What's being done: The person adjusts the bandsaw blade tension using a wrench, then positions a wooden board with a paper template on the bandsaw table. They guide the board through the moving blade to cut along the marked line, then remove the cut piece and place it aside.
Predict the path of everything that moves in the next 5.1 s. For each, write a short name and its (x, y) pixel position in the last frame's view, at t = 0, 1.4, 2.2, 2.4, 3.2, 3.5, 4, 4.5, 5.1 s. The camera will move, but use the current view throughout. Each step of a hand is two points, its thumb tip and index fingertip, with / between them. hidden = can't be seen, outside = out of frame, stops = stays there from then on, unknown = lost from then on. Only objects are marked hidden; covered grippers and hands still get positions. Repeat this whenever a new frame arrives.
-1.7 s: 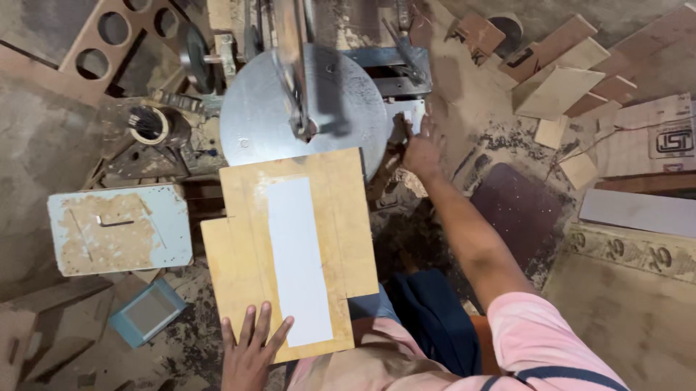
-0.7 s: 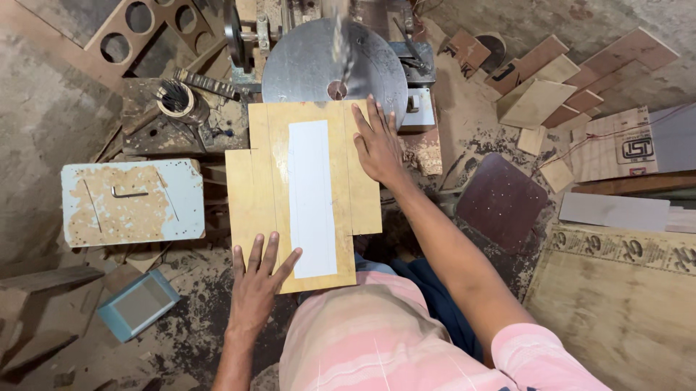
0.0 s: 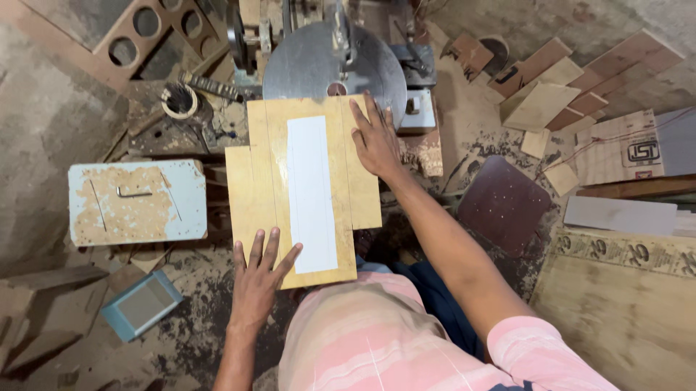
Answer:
yellow wooden board with white paper template: (304, 191) (302, 187) (305, 186) (304, 184) (301, 180) (301, 179) (306, 178) stops
left hand: (263, 273)/(299, 244) (250, 264)/(295, 235) (259, 264)/(300, 235) (267, 262)/(300, 234) (258, 257)/(297, 229) (253, 257)/(298, 227) (260, 257)/(305, 227) (268, 254)/(306, 226) (278, 251)/(305, 225)
right hand: (355, 131)/(353, 100) (356, 126)/(356, 96) (357, 125)/(354, 94) (357, 122)/(355, 93) (356, 117)/(355, 88) (357, 115)/(355, 87) (358, 113)/(354, 84) (355, 111)/(352, 82) (352, 106)/(350, 81)

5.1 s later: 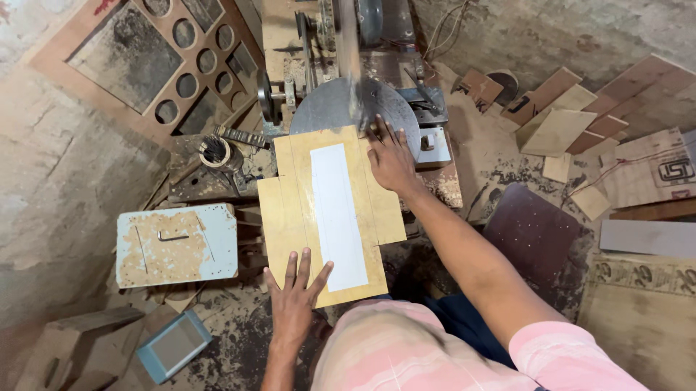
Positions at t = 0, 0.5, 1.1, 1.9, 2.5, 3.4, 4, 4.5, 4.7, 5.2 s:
yellow wooden board with white paper template: (329, 215) (329, 212) (330, 209) (328, 205) (328, 200) (327, 195) (327, 192) (326, 189) stops
left hand: (306, 289)/(330, 262) (301, 286)/(330, 257) (294, 285)/(330, 256) (296, 279)/(328, 249) (292, 275)/(327, 245) (290, 271)/(326, 241) (291, 270)/(325, 236) (299, 262)/(326, 234) (297, 261)/(325, 233) (295, 257)/(324, 229)
right hand: (370, 149)/(367, 127) (370, 147)/(366, 128) (371, 147)/(369, 138) (368, 137)/(366, 117) (365, 133)/(366, 114) (366, 130)/(378, 99) (367, 126)/(370, 93) (363, 125)/(363, 99) (366, 127)/(362, 100) (362, 127)/(358, 96)

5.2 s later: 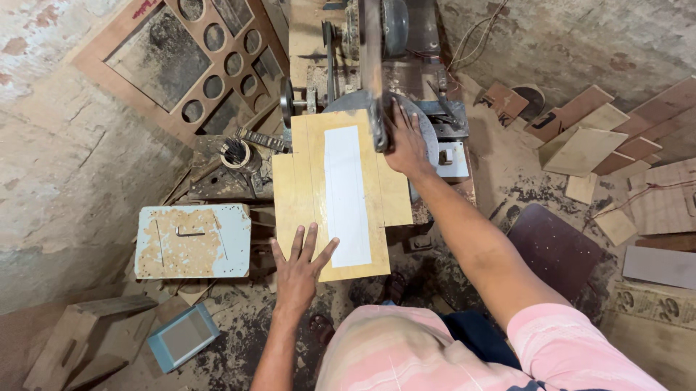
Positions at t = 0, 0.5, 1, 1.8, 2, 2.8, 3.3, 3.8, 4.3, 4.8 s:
yellow wooden board with white paper template: (340, 193) (340, 191) (339, 187) (339, 181) (339, 180) (337, 179) (337, 177) (336, 173) (337, 168) (336, 164)
left hand: (307, 264)/(337, 239) (297, 263)/(336, 235) (295, 261)/(334, 232) (297, 253)/(335, 226) (295, 254)/(334, 225) (306, 247)/(334, 222) (304, 244)/(333, 220) (306, 239)/(334, 215) (296, 238)/(333, 212) (293, 234)/(331, 207)
right hand: (382, 139)/(380, 108) (385, 140)/(381, 104) (381, 132)/(381, 97) (385, 141)/(385, 95) (379, 127)/(383, 83) (387, 121)/(376, 88) (387, 150)/(383, 88) (384, 138)/(382, 77) (381, 131)/(385, 73) (393, 97)/(387, 60)

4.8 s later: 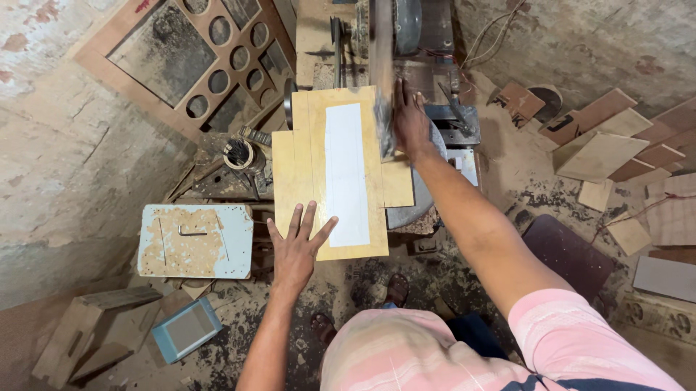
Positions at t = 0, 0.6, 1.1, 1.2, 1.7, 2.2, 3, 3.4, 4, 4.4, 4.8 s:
yellow wooden board with white paper template: (340, 173) (340, 171) (340, 172) (339, 171) (341, 168) (338, 163) (341, 159) (341, 158) (340, 155) stops
left hand: (295, 244)/(335, 217) (305, 238)/(336, 214) (305, 241)/(335, 218) (305, 241)/(335, 217) (305, 238)/(335, 213) (308, 231)/(335, 208) (303, 230)/(338, 202) (297, 229)/(339, 201) (304, 224)/(338, 197) stops
right hand: (403, 103)/(398, 64) (390, 97)/(396, 64) (399, 173)/(413, 146) (399, 172)/(411, 144) (398, 168)/(409, 139) (399, 163)/(409, 136) (402, 160)/(413, 129) (403, 152)/(412, 125) (402, 151)/(408, 124) (394, 148)/(407, 122) (398, 147)/(399, 120)

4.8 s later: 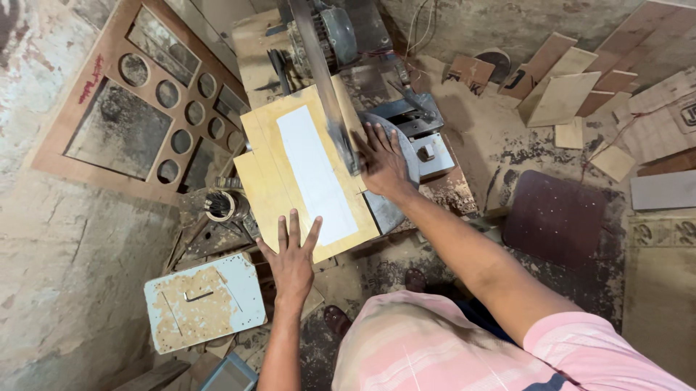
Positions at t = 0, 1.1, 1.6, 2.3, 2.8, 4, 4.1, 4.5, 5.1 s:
yellow wooden board with white paper template: (310, 174) (303, 169) (302, 167) (301, 164) (300, 164) (294, 170) (293, 182) (297, 222) (301, 225)
narrow wooden offcut strip: (351, 125) (358, 121) (354, 117) (346, 108) (352, 108) (343, 118) (358, 130) (432, 242) (535, 92)
left hand: (297, 251)/(317, 218) (293, 244)/(314, 211) (290, 242)/(315, 207) (292, 232)/(312, 202) (286, 234)/(311, 200) (282, 245)/(306, 210) (282, 256)/(306, 222) (309, 307)/(320, 263) (317, 303)/(329, 266)
right hand: (362, 153)/(355, 128) (349, 155)/(354, 127) (350, 150)/(348, 120) (351, 146)/(343, 114) (350, 151)/(341, 112) (358, 148)/(351, 120) (376, 164)/(378, 133) (464, 271)/(457, 268) (553, 171)/(526, 164)

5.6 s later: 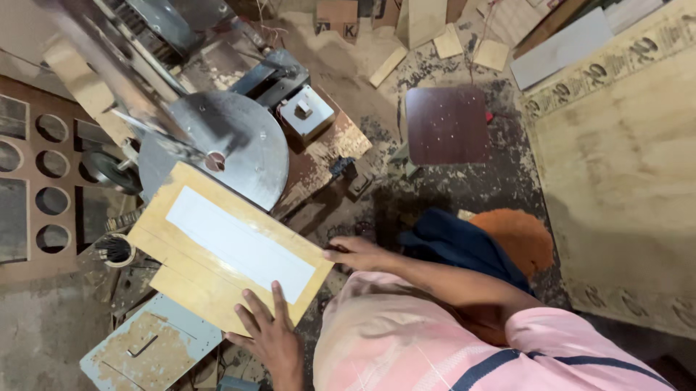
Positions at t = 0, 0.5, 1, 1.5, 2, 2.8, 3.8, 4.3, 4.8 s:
yellow wooden board with white paper template: (228, 252) (258, 285) (320, 266) (324, 230) (312, 217) (303, 215) (302, 211) stops
left hand: (276, 322)/(275, 284) (307, 368)/(291, 333) (329, 374)/(312, 331) (244, 255)/(226, 233) (240, 192)/(219, 171) (232, 188)/(212, 165) (230, 181)/(210, 161) (228, 179)/(209, 158) (226, 177)/(207, 155)
right hand: (326, 255)/(328, 251) (326, 303)/(324, 299) (385, 289)/(381, 288) (388, 233)/(384, 224) (374, 222)/(374, 199) (368, 216)/(366, 190) (358, 218)/(362, 182) stops

